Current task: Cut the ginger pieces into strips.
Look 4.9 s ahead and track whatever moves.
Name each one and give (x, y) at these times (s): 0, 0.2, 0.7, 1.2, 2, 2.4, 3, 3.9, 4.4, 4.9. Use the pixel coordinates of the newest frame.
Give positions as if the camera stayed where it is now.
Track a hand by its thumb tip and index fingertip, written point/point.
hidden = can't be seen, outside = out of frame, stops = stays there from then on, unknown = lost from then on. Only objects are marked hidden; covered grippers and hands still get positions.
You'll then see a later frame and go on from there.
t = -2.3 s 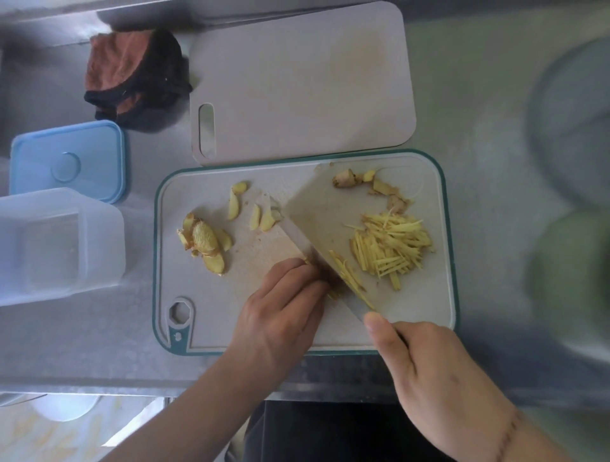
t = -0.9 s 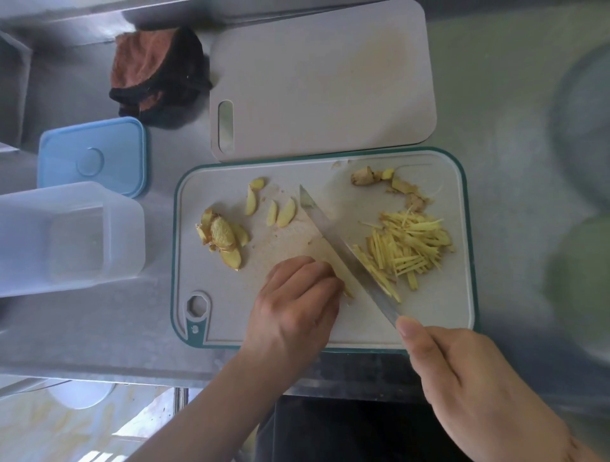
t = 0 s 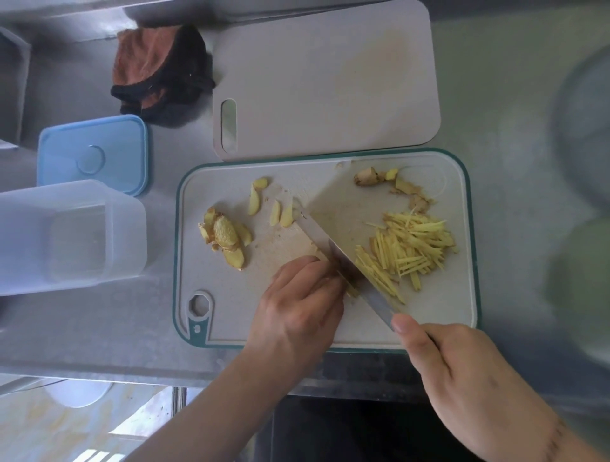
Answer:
steel cleaver with black handle: (348, 268) (356, 261) (345, 275) (346, 272) (332, 258) (346, 279) (335, 263) (343, 283) (349, 261) (337, 286)
stack of thin ginger slices: (346, 285) (345, 280) (346, 285) (344, 284) (347, 286) (338, 281) (344, 286) (337, 280) (335, 282) (334, 284)
right hand: (403, 328)/(427, 377) (407, 326)/(446, 379) (394, 321)/(436, 383) (405, 341)/(422, 375) (379, 306)/(416, 365) (411, 352)/(419, 386) (378, 322)/(421, 377) (405, 336)/(402, 385) (398, 320)/(441, 382) (398, 344)/(401, 391)

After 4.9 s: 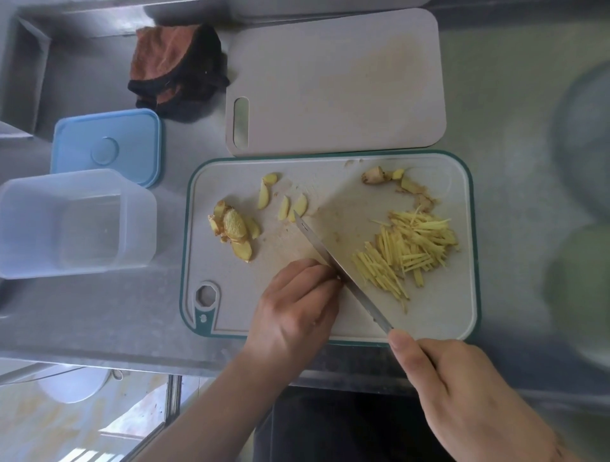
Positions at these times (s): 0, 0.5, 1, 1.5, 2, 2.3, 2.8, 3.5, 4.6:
steel cleaver with black handle: (345, 276) (345, 275) (339, 259) (341, 301) (382, 292) (410, 298) (420, 313) (388, 311) (370, 246)
oval ginger slice: (234, 225) (234, 225) (234, 225) (234, 225) (234, 225) (234, 225) (234, 225) hidden (311, 288)
left hand: (332, 277)/(334, 276) (328, 275)/(334, 276) (330, 278)/(335, 278) (298, 291)/(303, 283) (333, 286)/(361, 286) (415, 291)/(395, 291) (419, 271)/(414, 275) (271, 207)/(280, 203) (310, 272)/(311, 270)
right hand: (404, 330)/(404, 379) (403, 333)/(431, 389) (383, 309)/(418, 367) (391, 342)/(429, 400) (441, 348)/(458, 372) (423, 349)/(457, 333) (427, 360)/(464, 339) (450, 373)/(455, 341) (420, 329)/(471, 377)

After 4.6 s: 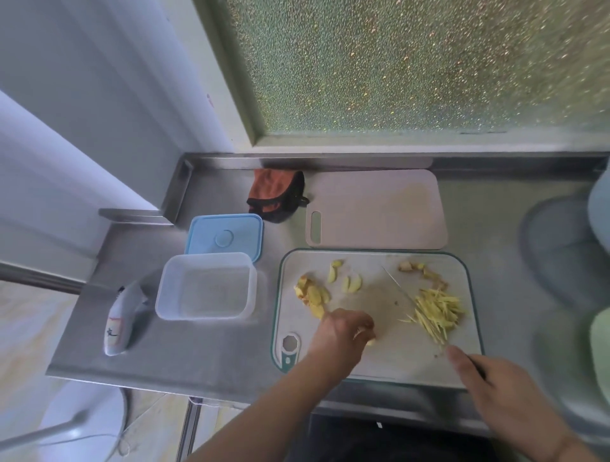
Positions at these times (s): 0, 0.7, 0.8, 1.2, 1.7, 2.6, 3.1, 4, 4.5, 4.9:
steel cleaver with black handle: (417, 308) (421, 294) (423, 291) (420, 308) (407, 326) (397, 333) (384, 312) (396, 329) (395, 323) (399, 329)
oval ginger slice: (369, 340) (367, 335) (367, 335) (367, 335) (368, 334) (387, 335) stops
ginger slice with peel: (313, 294) (309, 287) (309, 286) (361, 328) (365, 329) hidden hidden hidden hidden hidden
left hand: (367, 329)/(366, 328) (310, 307)/(311, 288) (312, 303)/(312, 289) (362, 328)/(362, 319) (365, 340)/(367, 336) (385, 342)/(383, 336) stops
right hand: (451, 347)/(482, 389) (458, 336)/(491, 376) (461, 331)/(491, 373) (470, 348)/(480, 386) (440, 347)/(467, 390) (457, 377)/(428, 385) (424, 346)/(428, 379) (453, 367)/(419, 383) (438, 355)/(435, 384) (446, 367)/(423, 381)

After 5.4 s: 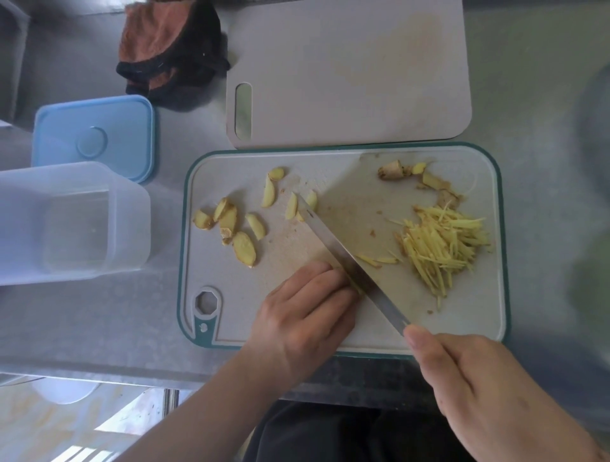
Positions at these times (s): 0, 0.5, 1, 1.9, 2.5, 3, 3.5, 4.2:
steel cleaver with black handle: (354, 268) (360, 282) (362, 266) (356, 278) (358, 275) (344, 271) (352, 287) (350, 287)
right hand: (416, 338)/(433, 367) (446, 367)/(407, 378) (424, 338)/(435, 366) (425, 364)/(426, 387) (428, 353)/(425, 377) (405, 345)/(444, 397) (431, 373)/(418, 397) (423, 373)/(424, 392)

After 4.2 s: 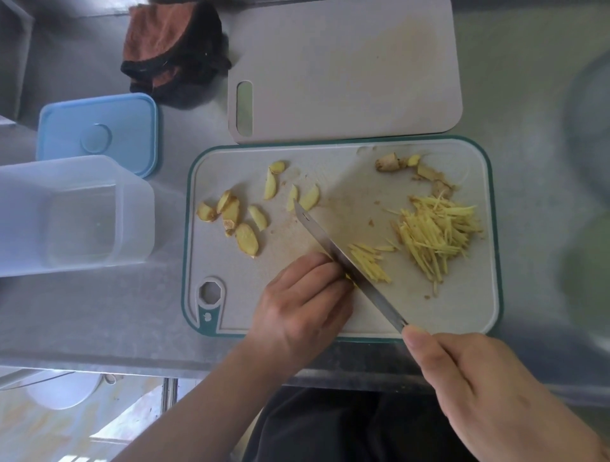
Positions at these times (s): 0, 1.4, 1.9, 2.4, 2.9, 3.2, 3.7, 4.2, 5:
steel cleaver with black handle: (351, 270) (348, 257) (347, 253) (372, 235) (344, 261) (352, 231) (350, 271) (319, 240) (386, 250)
right hand: (421, 341)/(422, 368) (405, 300)/(447, 363) (406, 286)/(446, 342) (422, 296)/(469, 347) (399, 309)/(447, 368) (398, 279)/(446, 336) (418, 337)/(442, 369) (365, 297)/(407, 354) (443, 307)/(486, 363)

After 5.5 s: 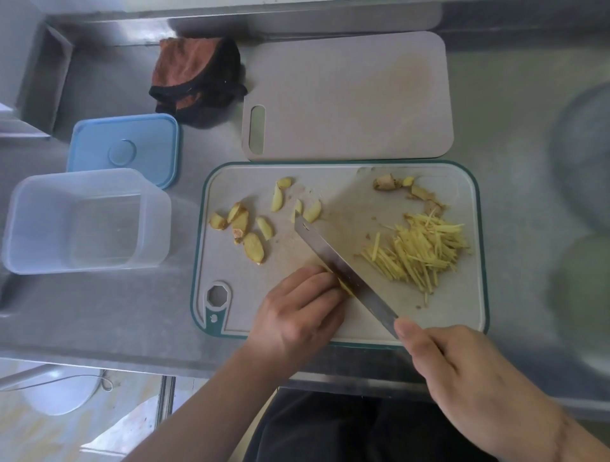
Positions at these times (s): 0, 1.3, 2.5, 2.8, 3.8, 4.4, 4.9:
steel cleaver with black handle: (348, 276) (341, 277) (316, 297) (391, 268) (451, 299) (381, 238) (371, 234)
oval ginger slice: (254, 248) (254, 248) (254, 248) (254, 248) (254, 248) (261, 246) (262, 268)
left hand: (339, 291)/(337, 286) (337, 292)/(335, 290) (298, 301)/(297, 295) (307, 301)/(304, 297) (425, 257)/(409, 245) (261, 272)/(257, 247) (246, 291)/(253, 271)
right hand: (399, 319)/(442, 372) (389, 331)/(424, 370) (359, 346)/(407, 390) (437, 305)/(468, 363) (469, 342)/(488, 324) (424, 299)/(478, 362) (409, 311)/(457, 374)

